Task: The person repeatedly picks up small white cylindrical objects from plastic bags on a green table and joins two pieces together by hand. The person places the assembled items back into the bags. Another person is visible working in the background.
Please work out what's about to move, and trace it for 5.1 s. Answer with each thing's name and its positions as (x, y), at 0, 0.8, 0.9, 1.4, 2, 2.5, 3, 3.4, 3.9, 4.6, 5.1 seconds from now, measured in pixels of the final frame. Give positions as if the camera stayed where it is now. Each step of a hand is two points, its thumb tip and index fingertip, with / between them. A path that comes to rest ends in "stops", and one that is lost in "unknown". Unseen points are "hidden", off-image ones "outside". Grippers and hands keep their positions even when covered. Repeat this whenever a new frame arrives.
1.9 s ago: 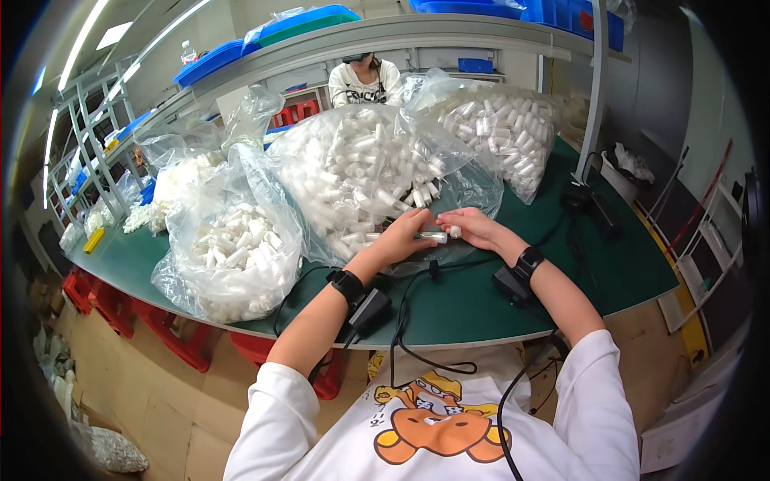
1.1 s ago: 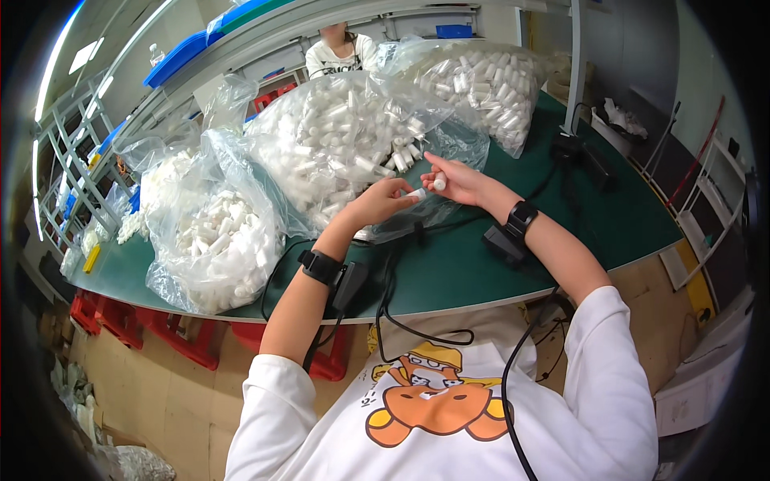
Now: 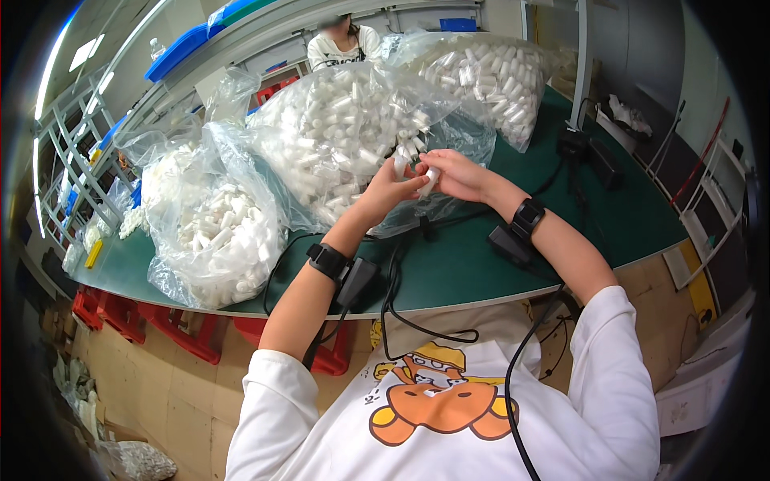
small white cylindrical tube: (428, 182) (429, 174) (426, 169) (429, 157) (449, 155) (447, 152) (442, 160) (437, 158) (439, 155) stops
left hand: (425, 178)/(418, 167) (426, 173)/(414, 163) (421, 169)/(412, 161) (399, 149)/(407, 156) (398, 142)/(409, 157) (393, 139)/(409, 159) (402, 147)/(416, 165) (388, 144)/(407, 153) (399, 150)/(411, 158) (399, 147)/(414, 160) (401, 150)/(418, 160)
right hand: (424, 154)/(422, 166) (442, 125)/(432, 140) (441, 128)/(427, 138) (422, 153)/(421, 155) (435, 134)/(444, 156) (441, 134)/(435, 152) (434, 141)/(442, 161) (434, 139)/(427, 158) (427, 148)/(431, 161) (441, 134)/(434, 153) (446, 134)/(427, 153)

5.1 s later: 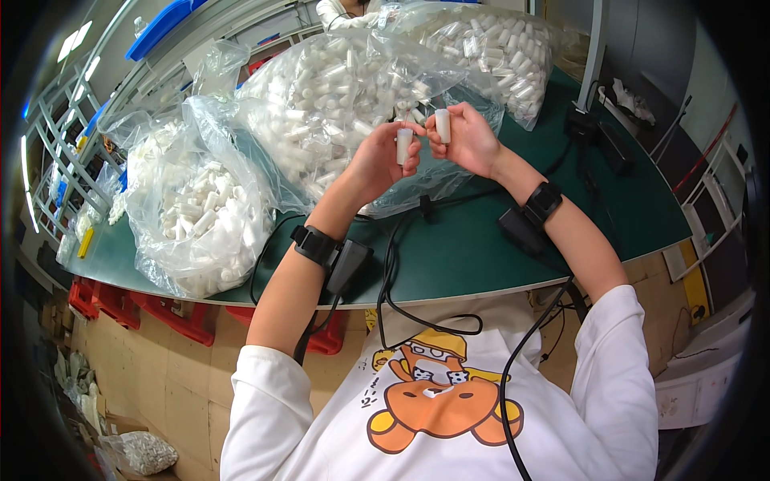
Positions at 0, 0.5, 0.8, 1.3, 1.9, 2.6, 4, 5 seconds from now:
small white cylindrical tube: (404, 146) (401, 148) (400, 145) (393, 139) (393, 128) (394, 114) hidden hidden
small white cylindrical tube: (443, 126) (442, 132) (452, 125) (456, 122) (440, 105) (415, 79) hidden hidden
left hand: (401, 123)/(419, 135) (406, 127)/(407, 136) (406, 127)/(407, 137) (394, 122)/(399, 135) (410, 132)/(402, 137) (353, 83)/(397, 98) (407, 188)/(401, 168) (401, 141)/(398, 136)
right hand: (450, 107)/(429, 127) (443, 115)/(437, 136) (452, 108)/(448, 128) (453, 107)/(456, 129) (448, 112)/(474, 131) (384, 94)/(386, 95) (389, 132)/(408, 113) (409, 149)/(413, 137)

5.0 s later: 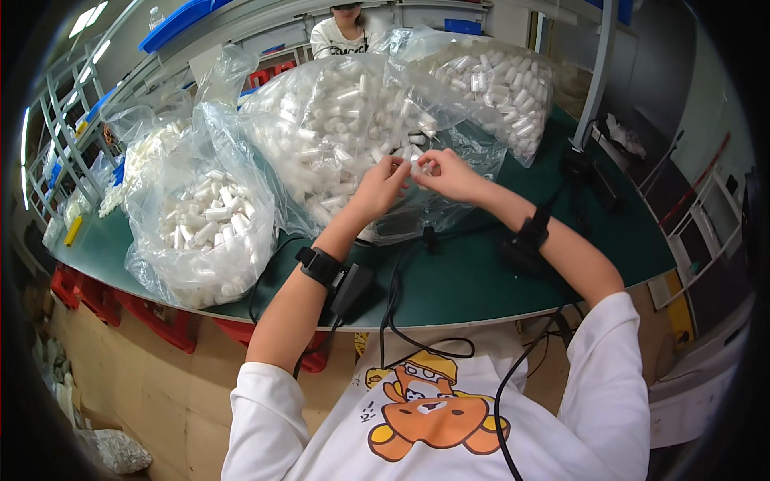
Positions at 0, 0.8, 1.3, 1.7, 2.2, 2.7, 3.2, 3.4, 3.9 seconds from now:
small white cylindrical tube: (395, 170) (401, 169) (401, 172) (402, 174) (396, 161) (394, 166) (408, 161) (397, 164) hidden
small white cylindrical tube: (419, 168) (447, 166) (455, 172) (447, 169) (450, 166) (460, 166) (454, 166) (447, 165) (456, 171)
left hand: (408, 170)/(404, 165) (397, 152)/(410, 156) (415, 165)/(422, 163) (411, 152)/(409, 156) (390, 140)/(416, 144) (404, 152)/(415, 155) (404, 139)/(414, 148) (396, 141)/(411, 145) (406, 159)/(410, 158)
right hand: (414, 179)/(418, 167) (442, 168)/(435, 168) (444, 155)/(455, 178) (443, 148)/(445, 171) (449, 143)/(444, 163) (446, 155)/(466, 170) (451, 140)/(438, 161) (450, 140)/(431, 159) (441, 161)/(452, 174)

